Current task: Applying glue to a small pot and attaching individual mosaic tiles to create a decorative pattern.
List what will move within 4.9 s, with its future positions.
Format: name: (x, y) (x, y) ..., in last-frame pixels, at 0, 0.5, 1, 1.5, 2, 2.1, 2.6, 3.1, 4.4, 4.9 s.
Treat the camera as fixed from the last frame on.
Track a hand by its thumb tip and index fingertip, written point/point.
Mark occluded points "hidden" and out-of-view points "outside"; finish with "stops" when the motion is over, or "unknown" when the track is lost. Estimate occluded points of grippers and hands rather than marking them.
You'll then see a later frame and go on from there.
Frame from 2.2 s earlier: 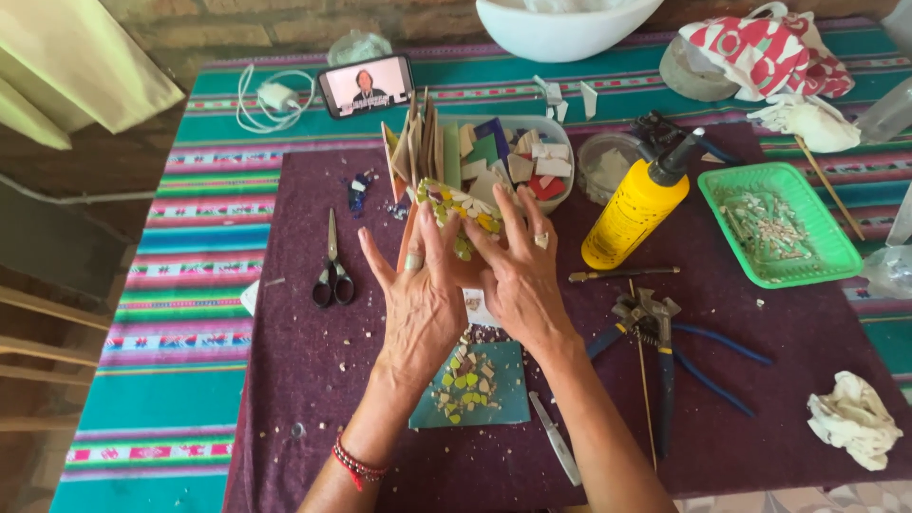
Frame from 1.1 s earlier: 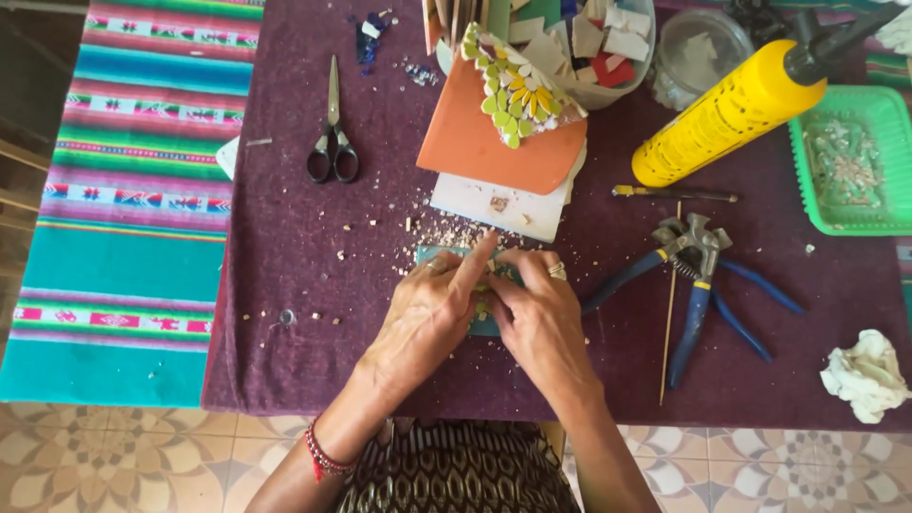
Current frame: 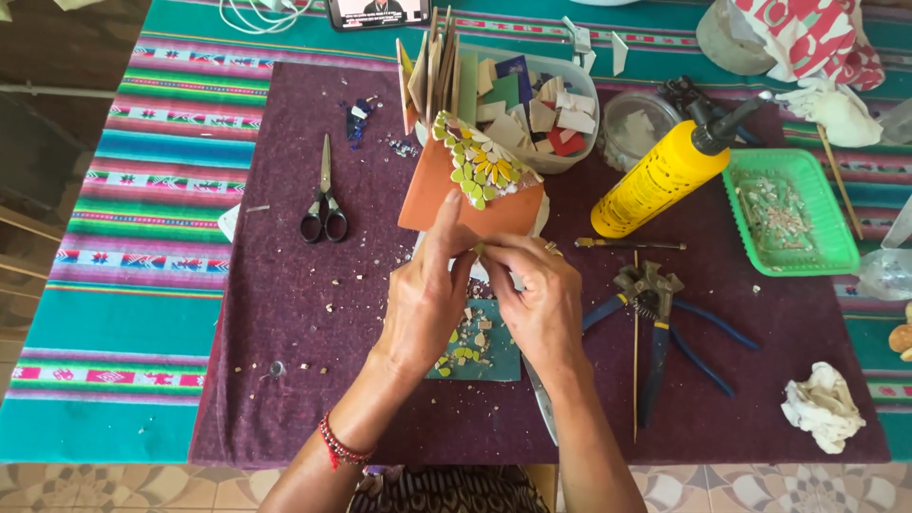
small green mosaic tile: (477, 249) (493, 208) (506, 191) stops
left hand: (467, 253)/(457, 194) (459, 216)/(466, 162) (468, 219)/(465, 177) (470, 224)/(472, 171) (464, 230)/(472, 172) (464, 230)/(470, 174) (463, 233)/(475, 172) (462, 231)/(472, 175) (460, 235)/(471, 164) (459, 241)/(476, 184)
right hand: (484, 256)/(477, 251) (495, 213)/(492, 211) (507, 196)/(506, 196) (502, 196)/(501, 196) (498, 200)/(499, 202) (499, 199)/(498, 202) (502, 204)/(495, 200) (541, 207)/(522, 196) (526, 219)/(498, 199) (524, 219)/(494, 204)

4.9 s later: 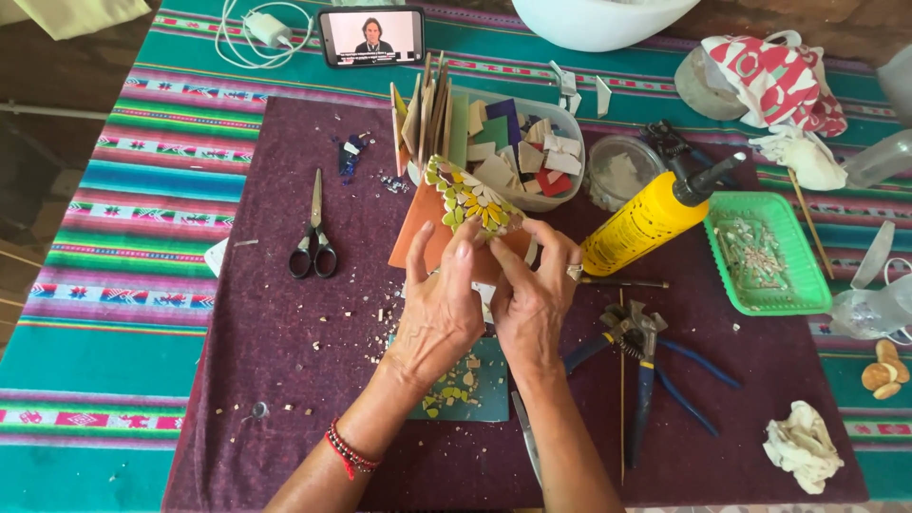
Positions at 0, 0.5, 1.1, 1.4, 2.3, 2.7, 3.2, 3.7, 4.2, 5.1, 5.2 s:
left hand: (451, 285)/(471, 237) (458, 286)/(475, 243) (463, 281)/(484, 229) (450, 275)/(459, 231) (456, 278)/(459, 233) (456, 278)/(461, 232) (448, 277)/(447, 236) (447, 276)/(445, 236) (444, 278)/(444, 235) (456, 287)/(473, 239) (459, 291)/(475, 243)
right hand: (515, 263)/(487, 249) (520, 272)/(497, 243) (505, 255)/(498, 238) (502, 248)/(497, 238) (495, 244)/(502, 251) (491, 242)/(498, 250) (490, 243)/(489, 245) (493, 252)/(495, 233) (497, 253)/(485, 241) (518, 263)/(490, 242) (516, 265)/(491, 243)

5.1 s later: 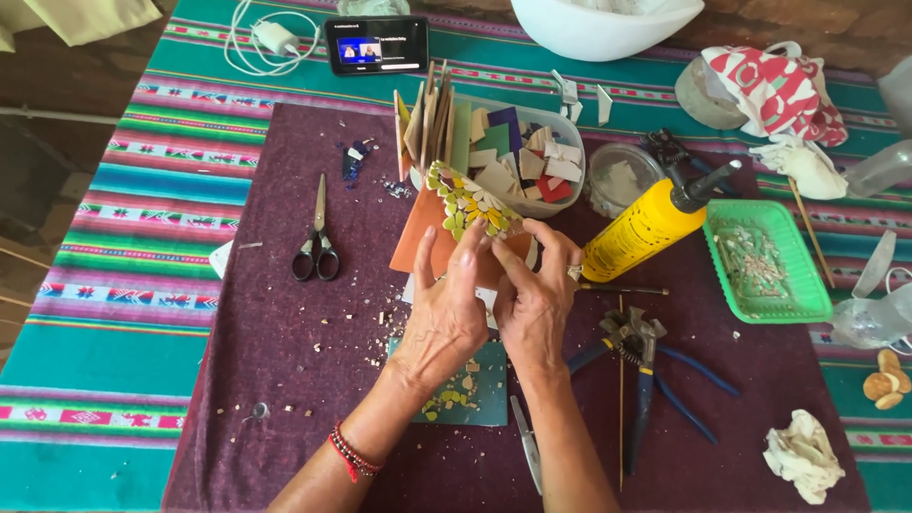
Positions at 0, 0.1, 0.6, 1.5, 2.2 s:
left hand: (456, 290)/(472, 242) (459, 294)/(474, 246) (456, 295)/(469, 242) (453, 300)/(470, 238) (450, 287)/(451, 245)

